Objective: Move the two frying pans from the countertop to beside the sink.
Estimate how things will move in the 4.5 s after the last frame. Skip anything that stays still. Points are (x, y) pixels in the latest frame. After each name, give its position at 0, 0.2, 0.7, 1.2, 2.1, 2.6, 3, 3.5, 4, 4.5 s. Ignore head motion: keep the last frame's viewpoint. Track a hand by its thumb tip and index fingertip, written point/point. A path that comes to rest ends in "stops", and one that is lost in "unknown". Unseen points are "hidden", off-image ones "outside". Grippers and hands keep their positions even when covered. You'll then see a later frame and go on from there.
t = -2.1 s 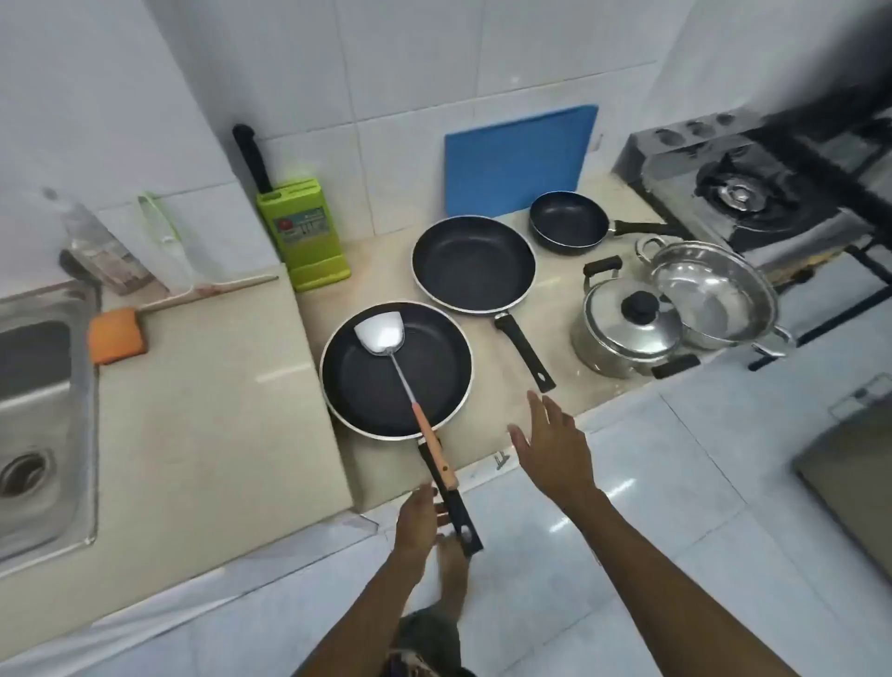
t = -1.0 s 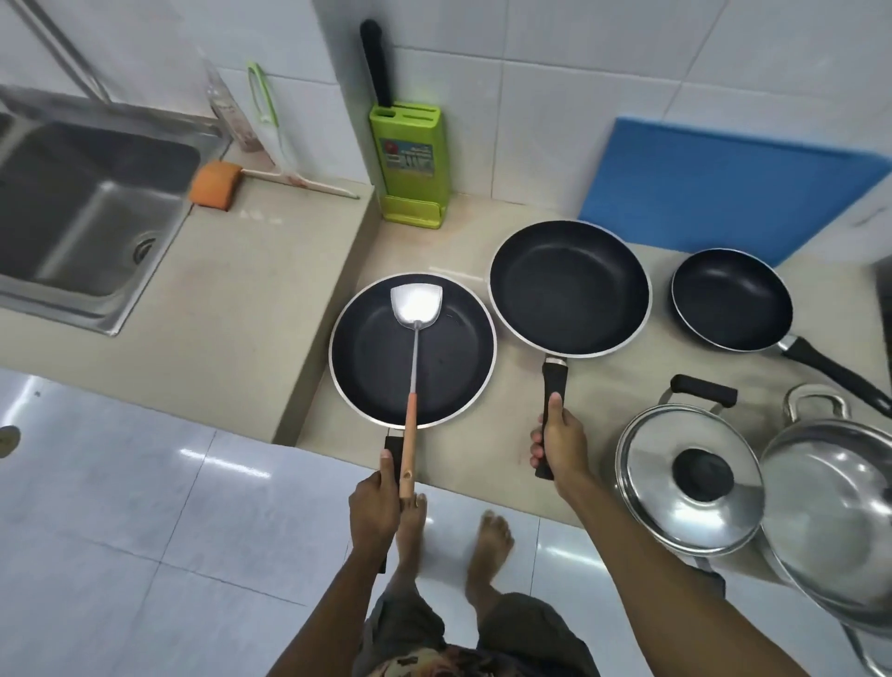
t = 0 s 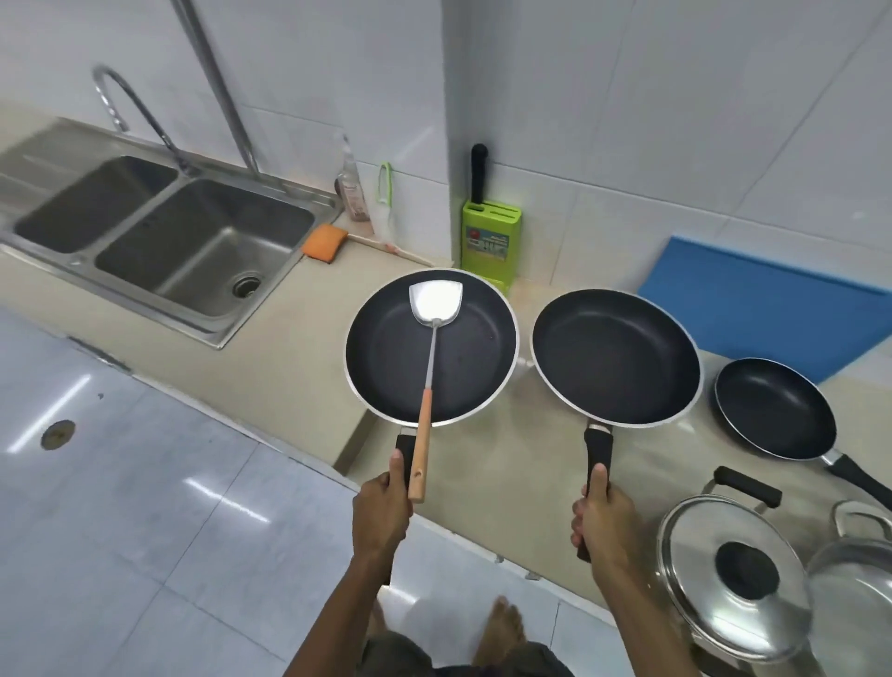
large black frying pan: (432, 348) (352, 330) outside outside outside outside outside outside outside outside
large black frying pan: (616, 357) (560, 323) (217, 235) outside outside outside outside outside outside outside
metal spatula with wooden handle: (428, 384) (354, 370) (22, 336) outside outside outside outside outside outside outside
left hand: (398, 452)/(412, 503) (324, 442)/(342, 490) (16, 419)/(62, 451) outside outside outside outside outside outside outside
right hand: (600, 466)/(580, 499) (547, 448)/(529, 491) (213, 350)/(213, 386) (5, 270)/(14, 301) outside outside outside outside outside outside

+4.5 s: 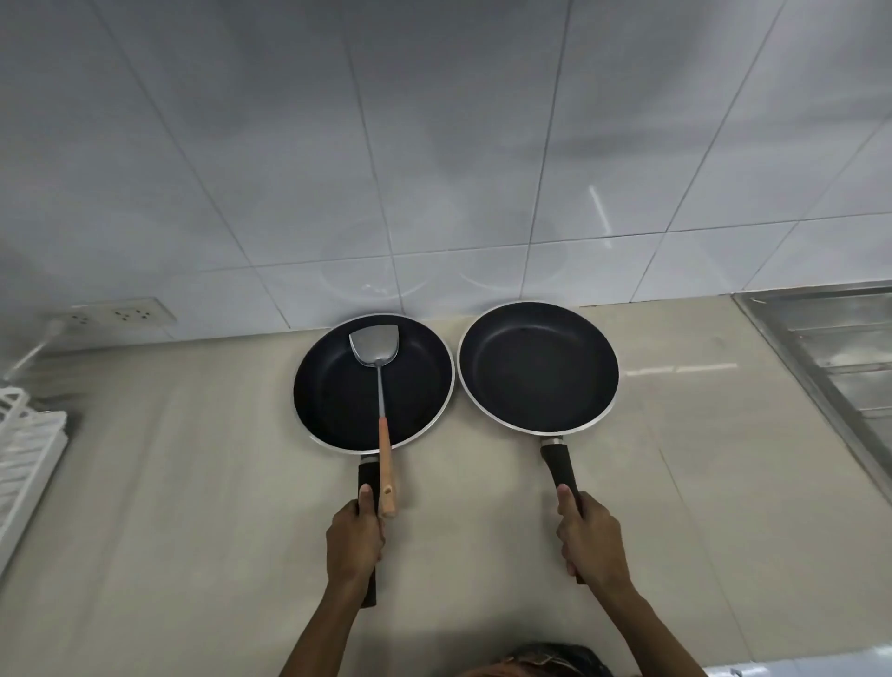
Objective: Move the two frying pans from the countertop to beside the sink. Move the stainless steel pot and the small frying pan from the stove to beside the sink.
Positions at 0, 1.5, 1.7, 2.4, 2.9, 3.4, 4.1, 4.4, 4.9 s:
left hand: (363, 487)/(382, 524) (421, 630)/outside outside outside outside outside outside outside outside
right hand: (564, 487)/(560, 520) (602, 609)/(605, 644) outside outside outside outside outside outside outside

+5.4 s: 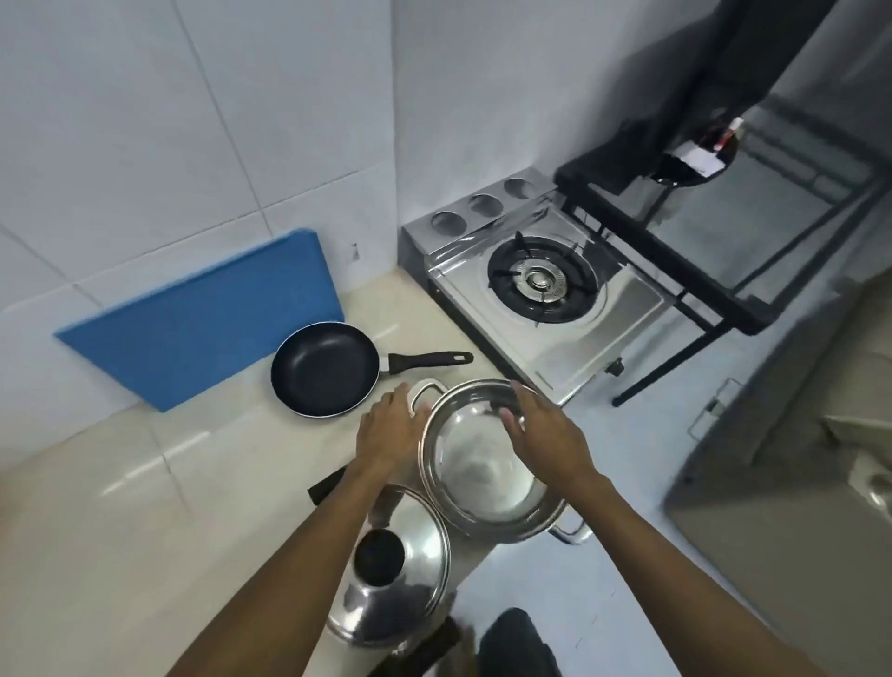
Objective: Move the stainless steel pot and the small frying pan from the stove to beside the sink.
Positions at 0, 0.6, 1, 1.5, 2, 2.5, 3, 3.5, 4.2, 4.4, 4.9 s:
small black frying pan: (325, 368) (329, 366) (335, 352) (353, 279) (175, 295) outside hidden hidden hidden hidden hidden
open stainless steel pot: (495, 459) (501, 452) (506, 446) (530, 417) (409, 520) outside hidden hidden hidden hidden hidden
left hand: (426, 400)/(407, 385) (425, 380)/(429, 395) (427, 379)/(430, 388) (419, 367)/(430, 384) (187, 611)/(232, 568) unknown
right hand: (503, 412)/(516, 386) (416, 353)/(419, 364) (414, 341)/(438, 356) (449, 264)/(476, 287) (343, 266)/(393, 296) outside unknown

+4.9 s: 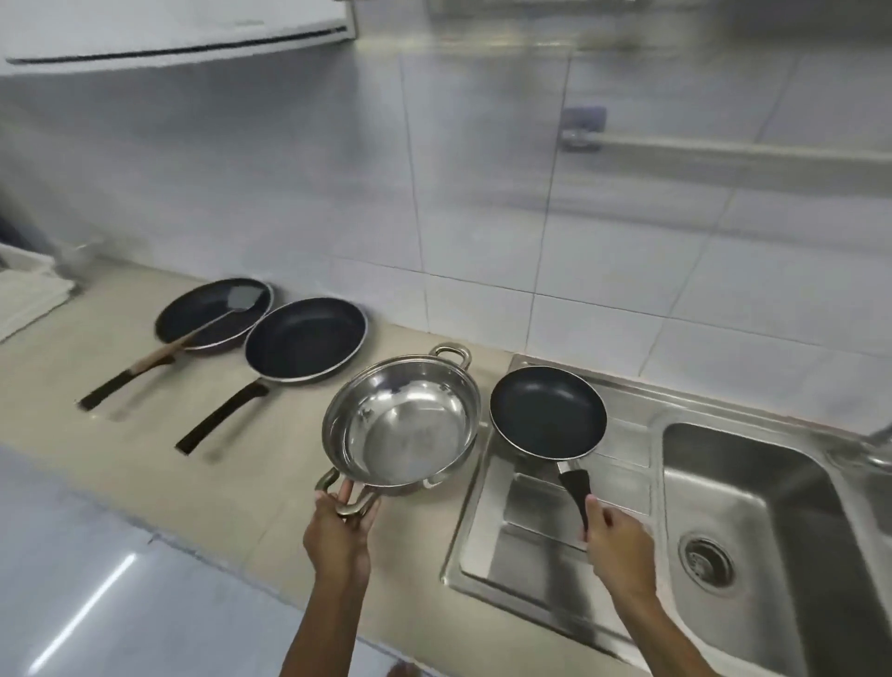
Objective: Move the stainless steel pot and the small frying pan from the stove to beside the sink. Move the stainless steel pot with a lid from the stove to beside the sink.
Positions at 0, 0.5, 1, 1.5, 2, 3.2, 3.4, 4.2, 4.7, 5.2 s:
small black frying pan: (548, 412) (543, 401) (544, 398) (549, 394) (550, 387) (563, 397) stops
open stainless steel pot: (401, 423) (406, 375) (410, 373) (414, 375) stops
left hand: (327, 493)/(342, 482) (335, 417)/(350, 406) (347, 419)/(356, 400) (344, 422)/(358, 410) (343, 421)/(358, 406) (366, 481)/(385, 496) (433, 547)/(444, 568) outside unknown
right hand: (593, 496)/(580, 536) (547, 470)/(525, 495) (545, 464)/(524, 487) (554, 461)/(538, 484) (551, 455)/(536, 477) (538, 540)/(533, 538) (545, 608)/(548, 592) outside unknown

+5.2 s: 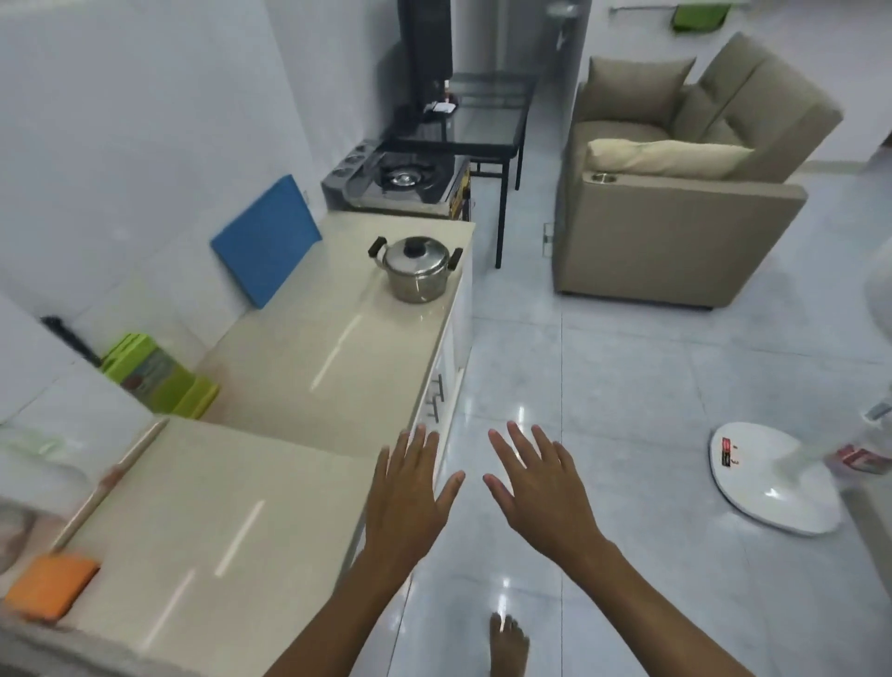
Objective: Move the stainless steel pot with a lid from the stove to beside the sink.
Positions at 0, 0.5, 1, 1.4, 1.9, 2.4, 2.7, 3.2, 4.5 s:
lidded steel pot with black handles: (417, 268) (417, 268) (417, 268) (410, 261) (396, 258) (406, 325) (435, 405) outside hidden
left hand: (462, 473)/(432, 427) (429, 304)/(408, 292) (387, 234)/(376, 238) (370, 249)/(365, 251) (396, 266)/(382, 273) (421, 345)/(402, 354) (504, 444)/(477, 457) outside unknown
right hand: (489, 478)/(498, 443) (468, 304)/(473, 287) (449, 256)/(458, 259) (445, 235)/(443, 239) (395, 218)/(389, 223) (393, 271)/(383, 277) (387, 331)/(376, 343) (280, 654)/outside unknown

